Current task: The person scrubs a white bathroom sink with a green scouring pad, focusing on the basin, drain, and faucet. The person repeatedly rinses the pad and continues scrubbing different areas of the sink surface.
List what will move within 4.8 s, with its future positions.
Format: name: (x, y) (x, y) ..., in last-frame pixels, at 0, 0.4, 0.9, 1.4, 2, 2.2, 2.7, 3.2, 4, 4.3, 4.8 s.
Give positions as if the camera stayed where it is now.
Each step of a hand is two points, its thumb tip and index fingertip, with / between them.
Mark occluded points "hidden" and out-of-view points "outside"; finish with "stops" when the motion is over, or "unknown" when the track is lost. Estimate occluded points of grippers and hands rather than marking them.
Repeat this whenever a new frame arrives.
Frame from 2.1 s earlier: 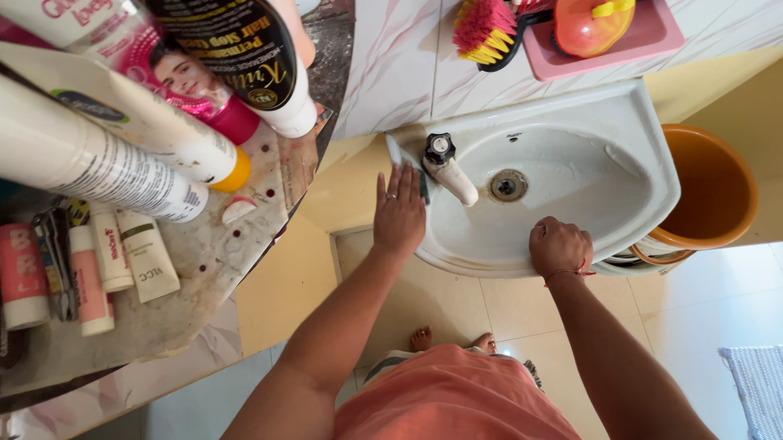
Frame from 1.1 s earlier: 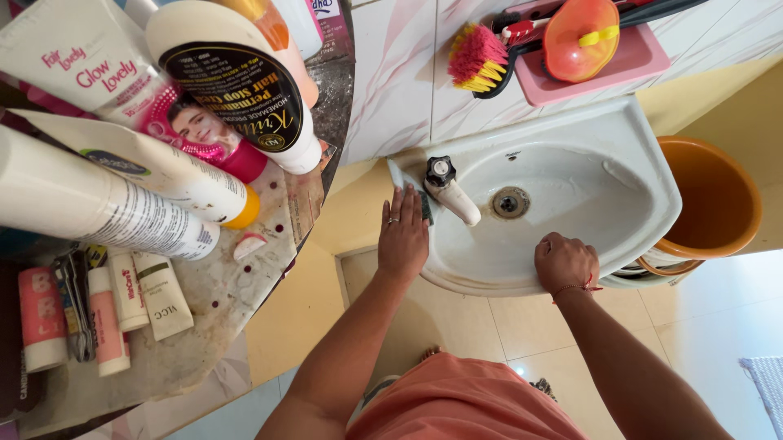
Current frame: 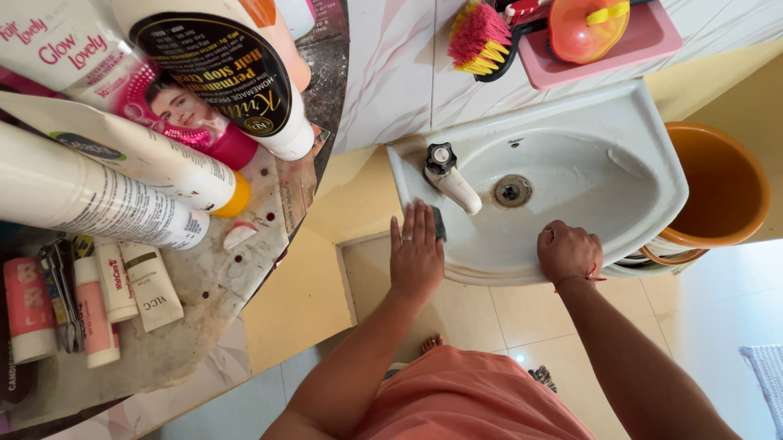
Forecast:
green scouring pad: (434, 222) (416, 188) (438, 149) (455, 151) (451, 143) (453, 156) (458, 142) (455, 148) hidden hidden hidden
left hand: (441, 242)/(426, 207) (427, 199)/(418, 177) (434, 141)/(434, 133) (446, 175)/(463, 153) (459, 180)/(464, 171) (443, 194)/(462, 171) (458, 173)/(467, 160) (451, 182)/(464, 164) (426, 166)/(418, 157) (445, 141)/(454, 140) (420, 137)/(441, 146)

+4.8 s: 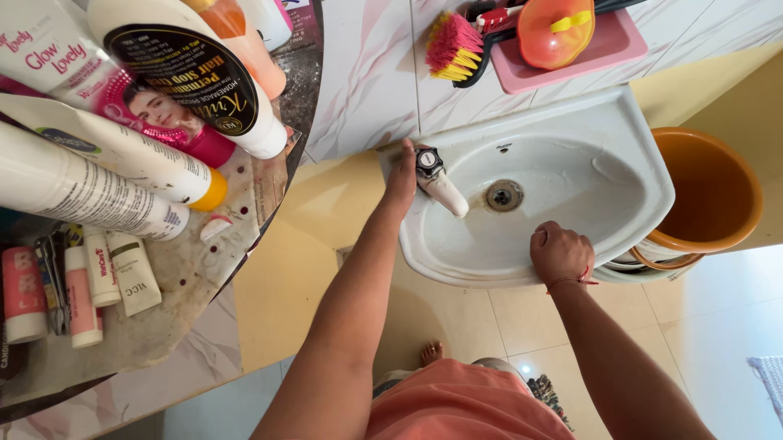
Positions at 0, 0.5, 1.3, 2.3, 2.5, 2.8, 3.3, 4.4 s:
green scouring pad: hidden hidden (450, 190) (449, 184) (450, 189) (449, 182) (443, 176) (467, 211)
left hand: (407, 142)/(430, 151) (397, 173)/(410, 171) (473, 215)/(448, 187) (487, 214)/(469, 185) (491, 225)/(473, 198) (489, 204)/(466, 188) (490, 191)/(468, 194) (458, 228)/(470, 200)

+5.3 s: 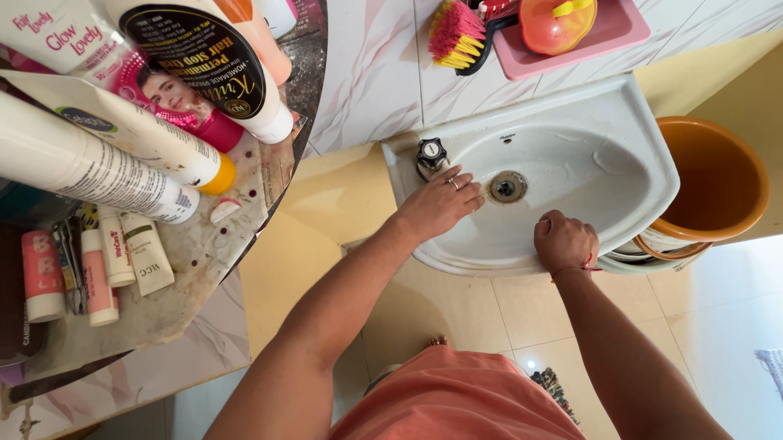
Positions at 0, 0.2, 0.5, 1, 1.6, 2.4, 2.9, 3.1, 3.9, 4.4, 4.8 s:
green scouring pad: hidden hidden hidden hidden hidden hidden hidden hidden (532, 210) (482, 259) (620, 214)
left hand: (465, 207)/(479, 199) (463, 211)/(465, 208) (470, 209)/(481, 198) (469, 211)/(470, 207) (477, 206)/(481, 191) (478, 198)/(480, 192) (469, 227)/(464, 226) (506, 221)/(504, 220) (499, 225)/(494, 213) (478, 231)/(475, 228) (483, 230)/(470, 235)
right hand: (547, 221)/(545, 226) (548, 221)/(544, 226) (547, 222)/(544, 227) (547, 221)/(544, 225) (547, 220)/(544, 224) (548, 224)/(544, 228) (546, 223)/(543, 228) (546, 220)/(540, 223) (538, 208)/(536, 204) (485, 272)/(485, 251) (596, 230)/(598, 212)

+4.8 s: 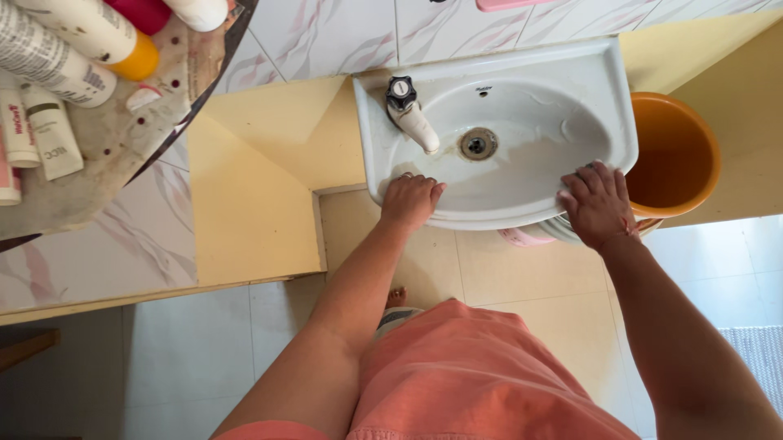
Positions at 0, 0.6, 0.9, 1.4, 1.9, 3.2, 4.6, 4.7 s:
green scouring pad: (580, 182) (527, 207) (602, 142) (564, 76) (578, 68) (585, 111) (602, 93) (599, 75)
right hand: (554, 195)/(560, 178) (516, 211)/(527, 190) (571, 163)/(613, 127) (537, 111)/(568, 64) (547, 70)/(592, 55) (563, 125)/(602, 92) (557, 116)/(591, 88) (555, 100)/(589, 73)

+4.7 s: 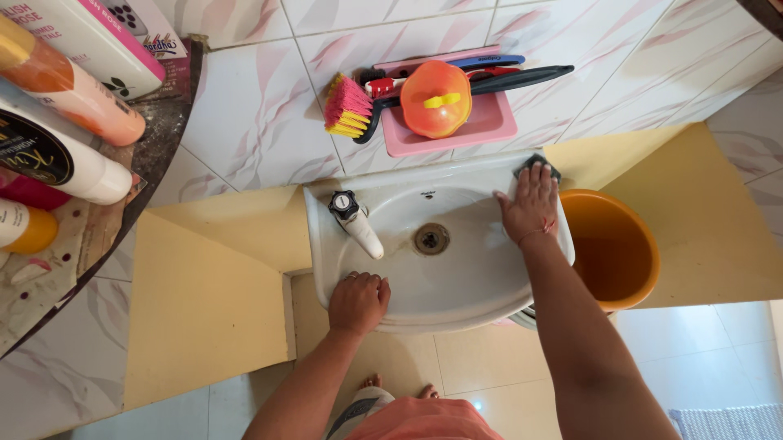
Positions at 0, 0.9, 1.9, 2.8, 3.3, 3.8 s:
green scouring pad: (537, 171) (550, 237) (460, 262) (442, 289) (414, 279) (463, 247)
right hand: (499, 193)/(529, 169) (513, 265)/(532, 235) (443, 280)/(451, 271) (444, 297)/(439, 292) (408, 295)/(407, 281) (443, 273)/(448, 256)

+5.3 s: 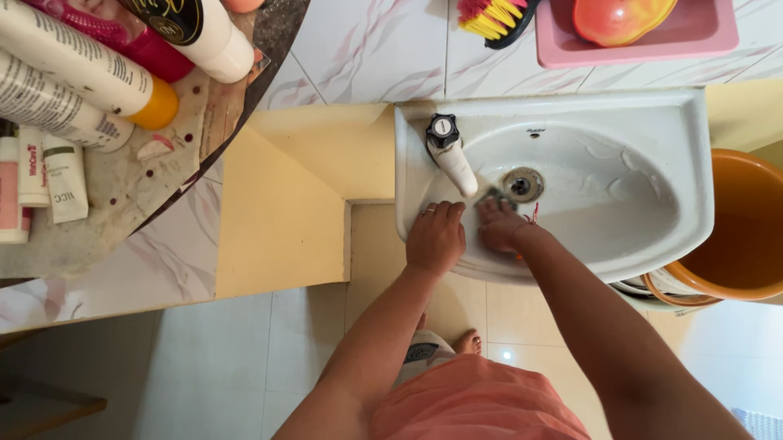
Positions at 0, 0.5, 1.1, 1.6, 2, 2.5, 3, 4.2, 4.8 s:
green scouring pad: (494, 199) (474, 218) (482, 176) (488, 173) (476, 196) (510, 153) (544, 120) (614, 103) (616, 105)
left hand: (458, 221)/(462, 205) (479, 235)/(471, 237) (499, 205)/(487, 182) (504, 201)/(495, 178) (492, 220)/(480, 200) (512, 194)/(514, 157) (534, 166)/(549, 129) (600, 145)/(624, 108) (602, 157)/(626, 113)
right hand: (481, 227)/(478, 202) (603, 210)/(600, 204) (602, 221)/(593, 219) (603, 225)/(595, 222) (599, 223)/(593, 222) (602, 224)/(596, 223) (604, 225)/(598, 224) stops

